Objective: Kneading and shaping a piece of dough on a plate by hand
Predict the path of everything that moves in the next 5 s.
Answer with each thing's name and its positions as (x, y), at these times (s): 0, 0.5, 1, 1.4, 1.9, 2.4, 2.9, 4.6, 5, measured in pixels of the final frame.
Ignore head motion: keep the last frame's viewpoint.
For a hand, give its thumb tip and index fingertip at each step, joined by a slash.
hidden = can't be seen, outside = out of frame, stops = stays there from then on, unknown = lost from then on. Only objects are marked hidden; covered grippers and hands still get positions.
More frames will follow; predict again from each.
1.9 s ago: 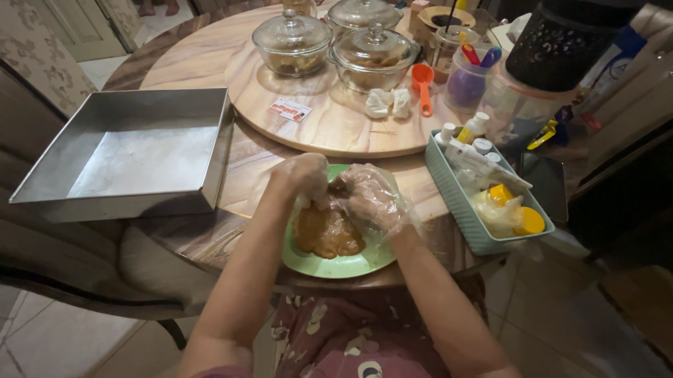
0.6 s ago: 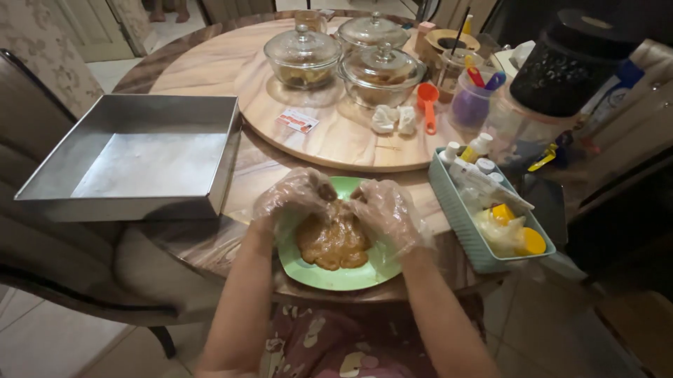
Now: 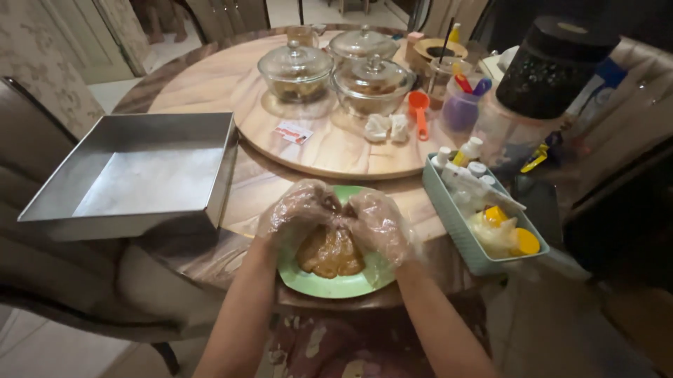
brown dough: (330, 248) (330, 245) (327, 245) (325, 242) (334, 239) (327, 253) (328, 235) (326, 231) (325, 229)
left hand: (348, 231)/(346, 210) (347, 231)/(342, 205) (340, 216)/(344, 211) (338, 224)/(340, 211) (333, 223)/(338, 210) (323, 240)/(335, 240) (363, 285)/(347, 263) (356, 251)/(362, 260) (372, 257)/(363, 238)
right hand: (341, 220)/(345, 215) (349, 216)/(351, 215) (351, 227)/(326, 233) (318, 275)/(329, 254) (305, 306)/(321, 253) (338, 282)/(338, 248) (348, 281)/(354, 245) (367, 257)/(350, 240) (371, 253)/(352, 234)

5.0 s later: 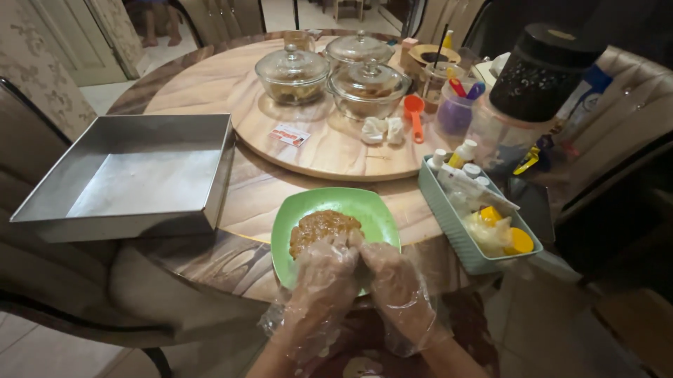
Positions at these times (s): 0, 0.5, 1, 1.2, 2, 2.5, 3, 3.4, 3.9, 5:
brown dough: (324, 234) (323, 231) (332, 240) (328, 235) (331, 248) (331, 251) (329, 254) stops
left hand: (370, 261)/(361, 243) (366, 251)/(361, 264) (329, 252)/(335, 255) (326, 271)/(334, 246) (317, 226)/(311, 236) (317, 226)/(319, 226) (327, 234)/(325, 227) (314, 234)/(307, 218) (307, 222)/(308, 216) (310, 224)/(321, 205)
right hand: (369, 258)/(351, 239) (375, 261)/(371, 245) (354, 262)/(354, 236) (320, 253)/(323, 229) (335, 230)/(341, 216) (328, 233)/(328, 216) (315, 230)/(318, 220) (322, 232)/(315, 223) (322, 230)/(315, 216) (311, 235)/(308, 223)

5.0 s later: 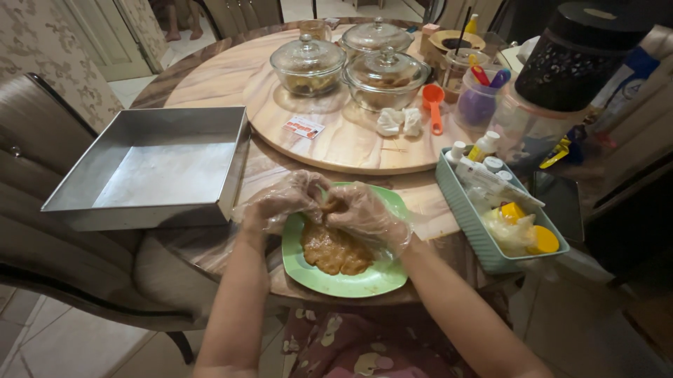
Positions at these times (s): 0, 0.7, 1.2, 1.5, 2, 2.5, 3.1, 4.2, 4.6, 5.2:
left hand: (324, 215)/(334, 196) (330, 206)/(341, 179) (318, 228)/(331, 210) (320, 228)/(332, 212) (322, 226)/(332, 210) (320, 226)/(332, 209) (321, 222)/(332, 209) (320, 221)/(332, 208) (325, 220)/(332, 203) (344, 213)/(350, 181)
right hand: (323, 226)/(321, 213) (327, 225)/(325, 213) (339, 208)/(335, 204) (344, 200)/(335, 184) (354, 235)/(340, 206) (349, 222)/(344, 211) (344, 207)/(341, 209) (367, 159)/(374, 190) (346, 195)/(329, 182) (339, 211)/(335, 207)

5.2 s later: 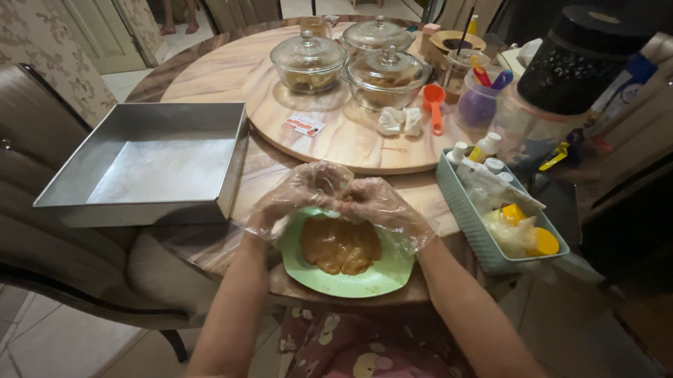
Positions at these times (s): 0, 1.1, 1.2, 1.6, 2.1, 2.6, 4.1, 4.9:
left hand: (345, 212)/(351, 180) (342, 224)/(345, 215) (344, 224)/(348, 214) (352, 229)/(352, 209) (347, 234)/(348, 219) (341, 231)/(344, 221) (350, 236)/(350, 221) (336, 224)/(336, 213)
right hand: (339, 209)/(335, 205) (342, 212)/(340, 209) (342, 203)/(343, 201) (347, 223)/(345, 210) (341, 223)/(339, 215) (344, 227)/(346, 217) (337, 210)/(345, 211) (341, 220)/(341, 226)

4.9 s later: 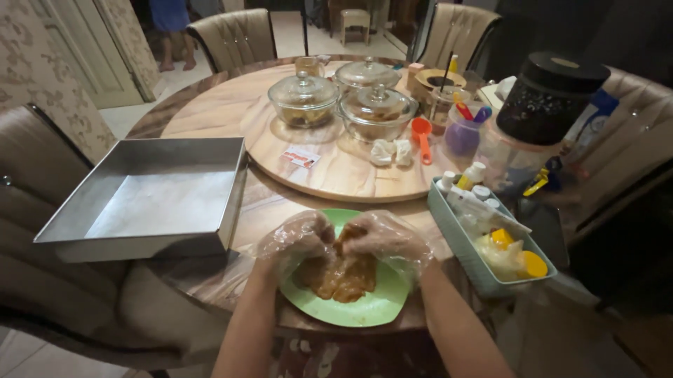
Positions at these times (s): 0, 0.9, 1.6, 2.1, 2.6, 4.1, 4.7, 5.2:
left hand: (334, 252)/(334, 241) (345, 257)/(341, 254) (344, 250)/(342, 247) (346, 250)/(341, 247) (318, 245)/(315, 238) (303, 239)/(300, 251) (321, 256)/(315, 260) (331, 265)/(322, 265)
right hand: (340, 249)/(339, 254) (337, 234)/(342, 242) (346, 247)/(339, 246) (338, 247)/(339, 248) (341, 246)/(333, 242) (356, 248)/(351, 237) (348, 252)/(353, 245) (324, 254)/(325, 244)

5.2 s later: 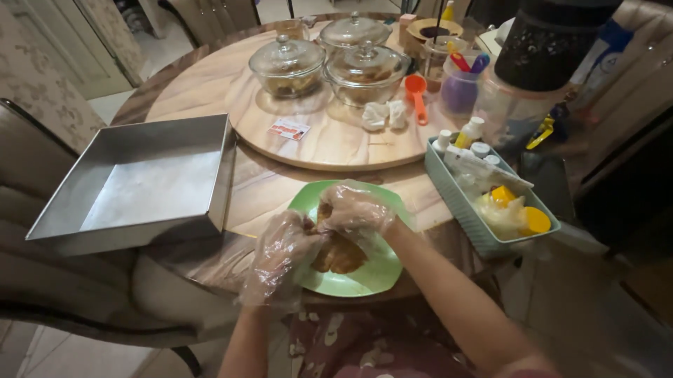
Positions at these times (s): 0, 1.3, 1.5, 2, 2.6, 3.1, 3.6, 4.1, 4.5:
brown dough: (336, 246) (339, 241) (342, 244) (337, 241) (335, 242) (340, 237) (330, 246) (326, 245) (324, 255)
left hand: (325, 241)/(318, 242) (330, 226)/(327, 234) (325, 224)/(320, 230) (329, 225)/(313, 228) (309, 244)/(306, 240) (290, 258)/(295, 241) (323, 242)/(313, 246) (319, 235)/(320, 239) (312, 245)/(308, 250)
right hand: (319, 230)/(320, 220) (352, 230)/(367, 223) (345, 233)/(350, 224) (348, 242)/(356, 221) (325, 234)/(319, 224) (315, 208)/(318, 219) (316, 238)/(319, 231) (317, 240)/(317, 222) (326, 252)/(320, 243)

